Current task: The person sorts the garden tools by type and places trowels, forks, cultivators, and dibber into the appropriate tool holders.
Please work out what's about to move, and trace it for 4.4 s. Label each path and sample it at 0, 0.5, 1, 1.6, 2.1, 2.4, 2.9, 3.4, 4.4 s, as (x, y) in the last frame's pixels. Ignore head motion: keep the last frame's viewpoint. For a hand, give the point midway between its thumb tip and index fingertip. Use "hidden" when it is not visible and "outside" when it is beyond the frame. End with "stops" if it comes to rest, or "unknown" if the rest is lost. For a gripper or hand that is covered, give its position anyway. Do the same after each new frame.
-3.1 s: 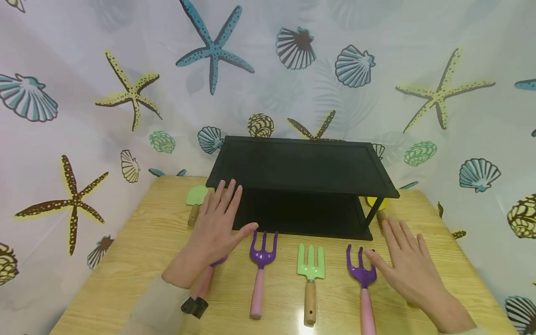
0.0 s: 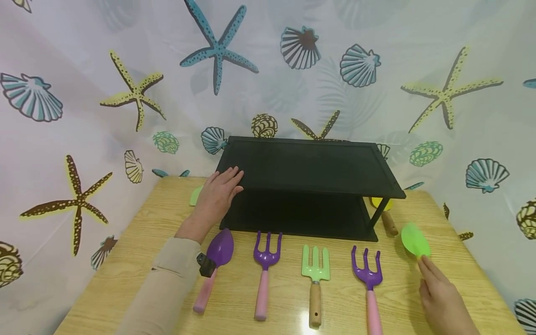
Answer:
green trowel with yellow handle: (421, 253) (422, 237) (425, 215) (418, 187) (391, 171) (379, 164) (367, 164) stops
right hand: (414, 264) (415, 250) (417, 228) (411, 201) (386, 185) (372, 179) (362, 176) (359, 176) (376, 175)

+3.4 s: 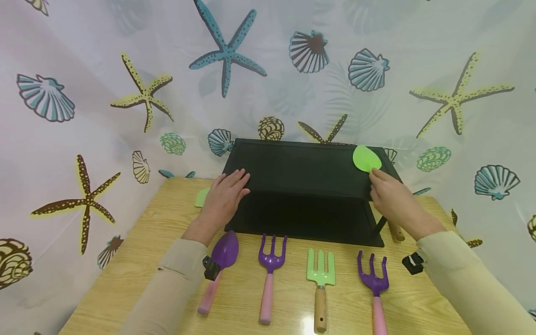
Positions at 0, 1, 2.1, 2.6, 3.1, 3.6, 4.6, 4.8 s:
yellow shovel with wooden handle: (392, 221) (392, 221) (392, 221) (392, 221) (390, 215) (389, 214) (401, 211) (403, 208)
right hand: (366, 180) (384, 180) (401, 212) (385, 220) (383, 223) (381, 223) (396, 218) (399, 214)

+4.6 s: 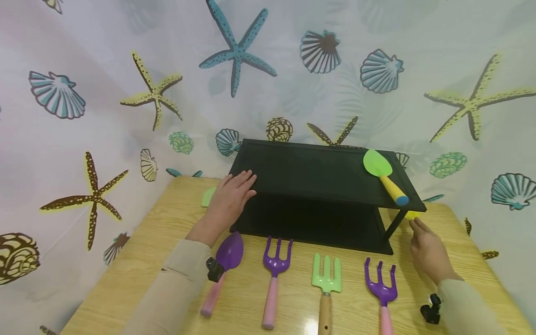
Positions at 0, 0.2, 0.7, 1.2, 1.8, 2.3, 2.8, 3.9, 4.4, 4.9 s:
yellow shovel with wooden handle: (414, 218) (417, 215) (427, 201) (432, 190) (423, 173) (402, 165) (375, 163) (345, 167) stops
right hand: (407, 225) (410, 221) (422, 209) (428, 198) (421, 182) (401, 175) (376, 175) (344, 174) (337, 175) (335, 174)

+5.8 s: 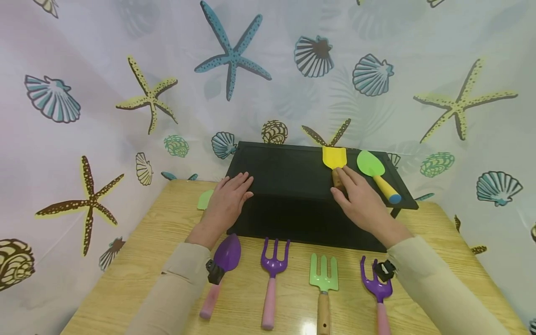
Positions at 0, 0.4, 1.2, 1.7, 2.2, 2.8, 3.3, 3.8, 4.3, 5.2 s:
purple cultivator with pink handle: (379, 301) (379, 301) (379, 301) (379, 301) (379, 301) (379, 301) (381, 299) (382, 296) (381, 293) (373, 260)
right hand: (332, 179) (342, 189) (368, 221) (378, 246) (378, 274) (369, 303) (367, 305) (379, 305) (379, 305) (370, 272)

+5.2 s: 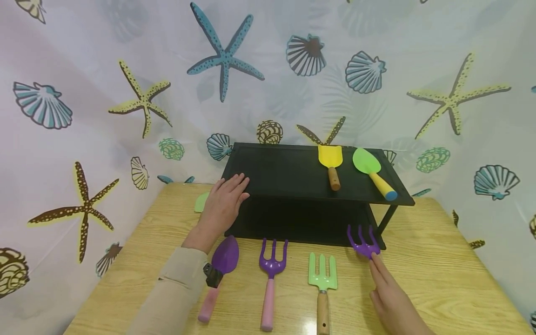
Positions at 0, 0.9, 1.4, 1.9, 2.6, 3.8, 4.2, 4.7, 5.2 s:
purple cultivator with pink handle: (370, 258) (362, 232) (358, 224) stops
right hand: (368, 270) (359, 240) (354, 229) (351, 225) (346, 225) (357, 248) (349, 262) (333, 279) (317, 301)

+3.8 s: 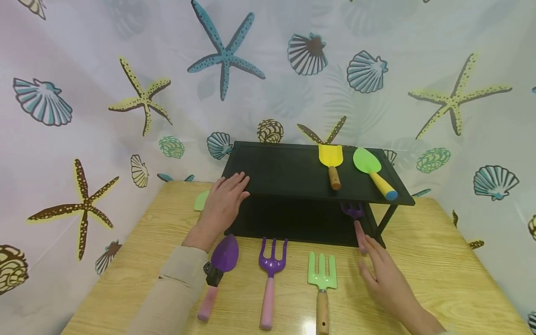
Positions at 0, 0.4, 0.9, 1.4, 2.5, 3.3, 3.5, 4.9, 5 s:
green fork with wooden handle: (322, 290) (322, 290) (322, 290) (322, 290) (321, 283) (324, 279) (325, 277) (329, 239) (328, 236)
right hand: (357, 248) (349, 261) (333, 278) (316, 300) (326, 299) (331, 285) (331, 282) (330, 247) (329, 244)

